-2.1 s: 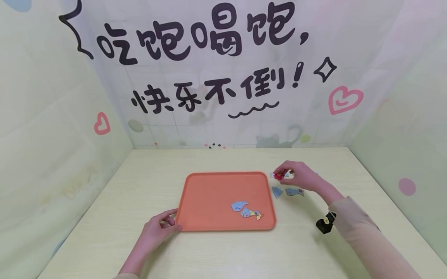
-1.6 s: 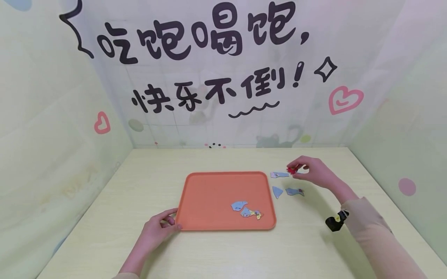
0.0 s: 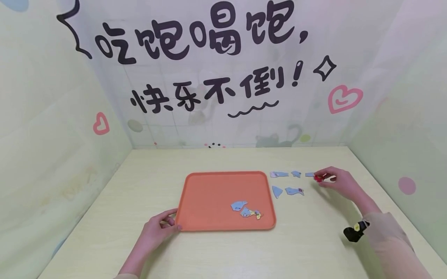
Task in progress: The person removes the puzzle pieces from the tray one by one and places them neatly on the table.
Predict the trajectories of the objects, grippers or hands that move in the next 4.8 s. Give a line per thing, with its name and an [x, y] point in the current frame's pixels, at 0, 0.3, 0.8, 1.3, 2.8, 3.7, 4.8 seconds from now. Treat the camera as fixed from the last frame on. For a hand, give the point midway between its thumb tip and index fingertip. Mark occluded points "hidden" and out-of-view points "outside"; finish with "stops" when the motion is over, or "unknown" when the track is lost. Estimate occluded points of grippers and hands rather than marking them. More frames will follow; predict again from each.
red puzzle piece: [319, 179] [317, 185] [316, 190] stops
right hand: [308, 179] [307, 184] [306, 190] stops

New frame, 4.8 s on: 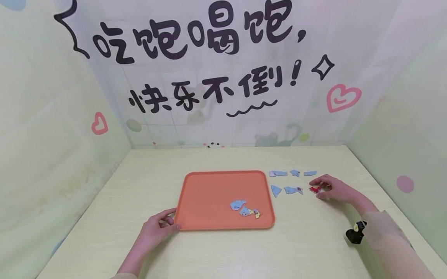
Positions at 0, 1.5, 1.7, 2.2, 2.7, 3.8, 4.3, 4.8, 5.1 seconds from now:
right hand: [304, 189] [278, 170] [271, 169] [250, 171] [235, 179] [227, 202] stops

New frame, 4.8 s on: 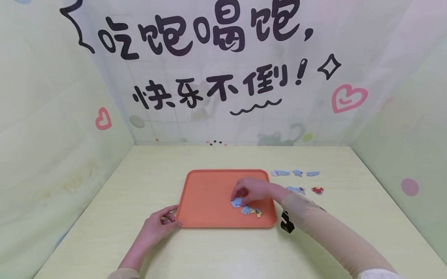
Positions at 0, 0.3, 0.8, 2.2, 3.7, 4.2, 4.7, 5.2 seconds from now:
light blue puzzle piece: [237, 202] [238, 202] [239, 201] [263, 188] [286, 204] [286, 209] stops
right hand: [229, 202] [228, 202] [229, 202] [254, 189] [277, 203] [277, 209] stops

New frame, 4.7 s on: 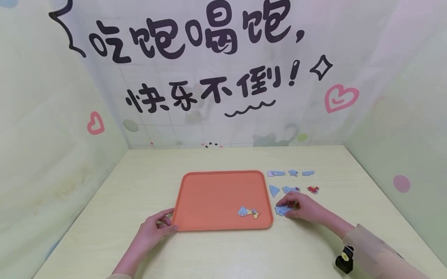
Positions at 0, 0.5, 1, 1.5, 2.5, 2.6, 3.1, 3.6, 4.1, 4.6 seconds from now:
right hand: [273, 209] [273, 209] [272, 209] [272, 209] [256, 194] [252, 196] [242, 213] [241, 213] [242, 214] [243, 207]

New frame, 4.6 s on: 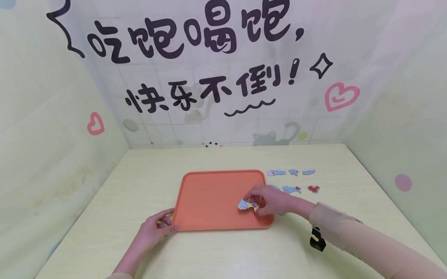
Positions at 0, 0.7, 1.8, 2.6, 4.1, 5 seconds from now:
blue and yellow puzzle piece: [247, 205] [258, 191] [293, 187] [304, 196] [308, 209] [310, 209]
right hand: [243, 206] [253, 191] [287, 186] [299, 197] [304, 208] [304, 209]

